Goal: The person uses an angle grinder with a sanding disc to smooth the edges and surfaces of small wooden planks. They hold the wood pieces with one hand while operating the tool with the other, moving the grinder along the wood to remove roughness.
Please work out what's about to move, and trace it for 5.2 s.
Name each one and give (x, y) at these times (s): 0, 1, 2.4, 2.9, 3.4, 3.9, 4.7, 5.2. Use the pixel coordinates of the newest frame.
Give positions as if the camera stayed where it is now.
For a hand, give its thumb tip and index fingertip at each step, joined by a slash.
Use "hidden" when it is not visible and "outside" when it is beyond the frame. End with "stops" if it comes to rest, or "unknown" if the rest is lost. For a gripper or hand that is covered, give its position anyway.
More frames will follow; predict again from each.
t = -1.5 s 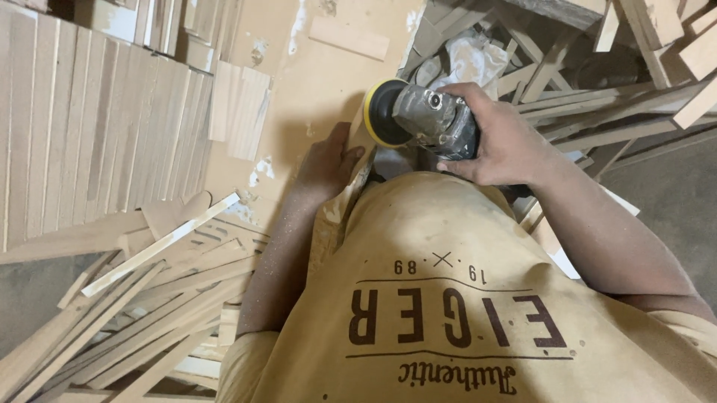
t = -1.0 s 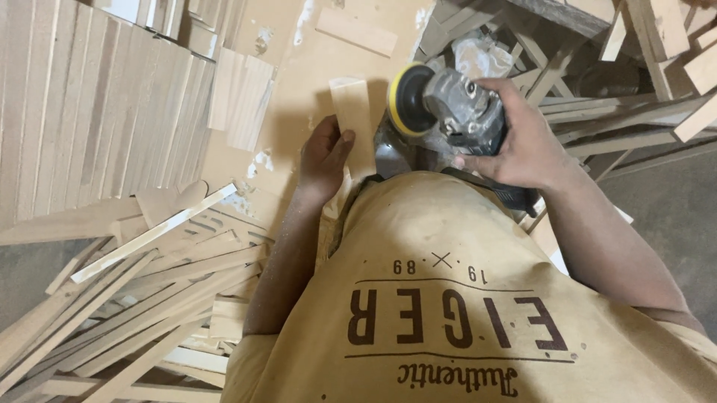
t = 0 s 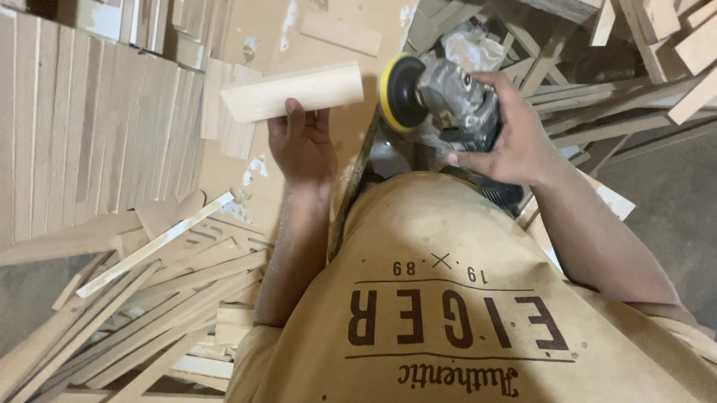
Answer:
angle grinder with yellow sanding disc: (457, 106) (518, 122) (524, 102) (485, 133) (472, 152) (473, 160) (477, 161) (479, 162)
small wooden plank: (294, 92) (344, 61) outside outside outside outside hidden hidden
bunch of small wooden planks: (240, 125) (240, 125) (240, 125) (240, 125) (247, 102) (255, 99) (317, 147) (312, 154)
left hand: (289, 99)/(281, 86) (334, 60)/(335, 69) (344, 13)/outside (305, 148)/(287, 116) (260, 124)/(219, 108) (261, 114)/(243, 108) (352, 139)/(357, 115) (352, 134)/(350, 129)
right hand: (448, 150)/(466, 78) (502, 155)/(531, 99) (508, 133)/(533, 83) (466, 166)/(493, 117) (457, 180)/(483, 136) (455, 189)/(484, 145) (459, 186)/(488, 143) (461, 189)/(491, 147)

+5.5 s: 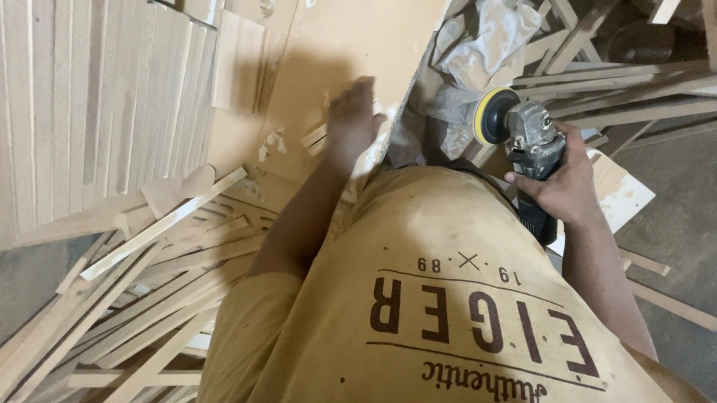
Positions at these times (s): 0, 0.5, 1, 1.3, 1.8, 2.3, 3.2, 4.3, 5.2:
angle grinder with yellow sanding disc: (533, 146) (533, 144) (550, 133) (576, 116) (540, 105) (428, 119) (437, 124) (531, 145) (463, 143)
bunch of small wooden planks: (338, 125) (375, 118) (449, 93) (473, 58) (369, 111) (367, 117) (365, 115) (383, 104) (388, 109)
left hand: (383, 116)/(370, 87) (375, 134)/(365, 110) (439, 128)/(458, 114) (463, 91)/(451, 59) (375, 129)/(357, 112) (371, 134)/(351, 117) (371, 132)/(353, 116) (413, 115)/(428, 107) (381, 130)/(381, 94)
right hand: (510, 175)/(549, 125) (511, 172)/(548, 127) (526, 163)/(569, 112) (549, 151)/(593, 95) (523, 141)/(551, 81) (428, 155)/(439, 101) (433, 157)/(460, 108) (512, 172)/(544, 141) (451, 151)/(466, 120)

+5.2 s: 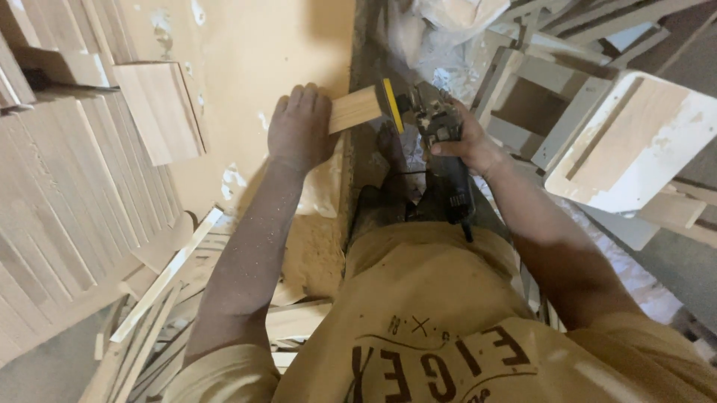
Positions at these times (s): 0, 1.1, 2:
right hand: (422, 147)/(439, 96) (411, 158)/(423, 107) (415, 164)/(427, 110)

